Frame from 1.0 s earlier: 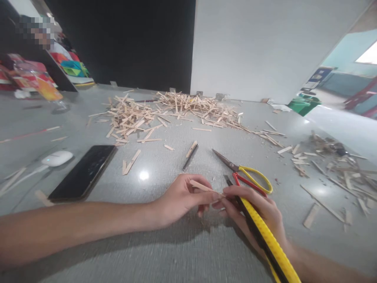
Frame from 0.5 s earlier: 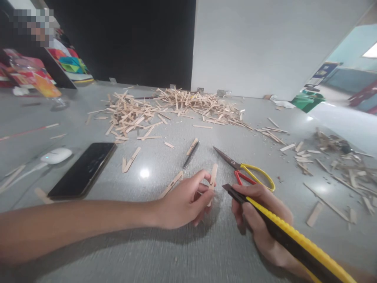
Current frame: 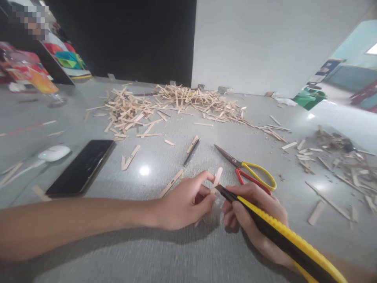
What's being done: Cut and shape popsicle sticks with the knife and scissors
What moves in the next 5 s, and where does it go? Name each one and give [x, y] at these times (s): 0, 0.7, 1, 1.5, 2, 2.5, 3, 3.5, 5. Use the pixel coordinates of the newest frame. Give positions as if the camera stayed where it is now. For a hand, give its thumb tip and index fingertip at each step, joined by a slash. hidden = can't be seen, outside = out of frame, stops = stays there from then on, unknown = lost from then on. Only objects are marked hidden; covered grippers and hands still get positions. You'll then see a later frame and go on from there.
yellow and black utility knife: [276, 231] [271, 233] [275, 231] [277, 227] [266, 236] [289, 224] [275, 230] [265, 228] [259, 227]
wooden popsicle stick: [214, 186] [212, 187] [213, 186] [212, 187] [213, 185] [221, 188] [222, 193] [218, 194] [213, 188]
left hand: [220, 194]/[217, 192] [220, 196]/[216, 194] [219, 195]/[216, 193] [220, 194]/[217, 193] [222, 192]/[219, 191] [219, 193]/[221, 202] [213, 196]/[220, 195] [210, 192]/[210, 198] [198, 194]/[206, 194]
right hand: [231, 204]/[229, 197] [226, 203]/[226, 200] [225, 201]/[226, 202] [226, 196]/[226, 203] [224, 207]/[220, 201] [251, 190]/[243, 174] [235, 192]/[227, 179] [226, 200]/[221, 184] [221, 201]/[212, 187]

